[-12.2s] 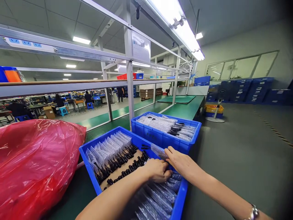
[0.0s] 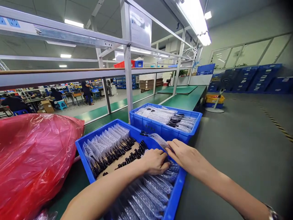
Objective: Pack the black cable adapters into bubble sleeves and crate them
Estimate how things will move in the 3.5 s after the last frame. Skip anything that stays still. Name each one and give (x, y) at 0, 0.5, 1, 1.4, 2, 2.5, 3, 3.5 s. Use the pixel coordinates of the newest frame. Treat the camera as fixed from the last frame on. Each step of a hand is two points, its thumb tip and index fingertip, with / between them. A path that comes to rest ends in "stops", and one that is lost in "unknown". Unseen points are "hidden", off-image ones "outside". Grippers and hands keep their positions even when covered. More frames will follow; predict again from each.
bubble sleeve: (161, 142) (160, 145) (158, 148) (167, 140) stops
black cable adapter: (157, 139) (156, 142) (155, 145) (164, 133) (165, 133) stops
left hand: (172, 165)/(167, 159) (169, 169)/(167, 163) (167, 168)/(167, 162) (147, 169)/(142, 168) outside/(130, 207) (140, 219)/(132, 212) (149, 200)/(142, 197) (159, 181)/(154, 175)
right hand: (168, 147)/(168, 148) (173, 152)/(167, 152) (167, 153)/(165, 154) (167, 150)/(172, 153) (167, 150)/(173, 152) (168, 149)/(173, 152) stops

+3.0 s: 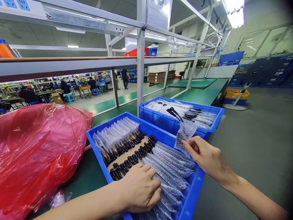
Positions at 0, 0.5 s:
left hand: (162, 193)/(154, 189) (172, 175)/(166, 169)

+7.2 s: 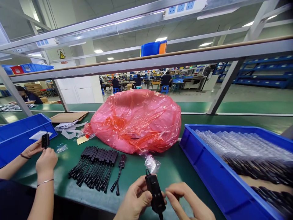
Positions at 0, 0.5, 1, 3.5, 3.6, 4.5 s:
black cable adapter: (155, 193) (161, 200) (157, 196) (168, 150) stops
left hand: (151, 193)/(157, 178) (156, 205)/(159, 179) (150, 197)/(153, 176) unknown

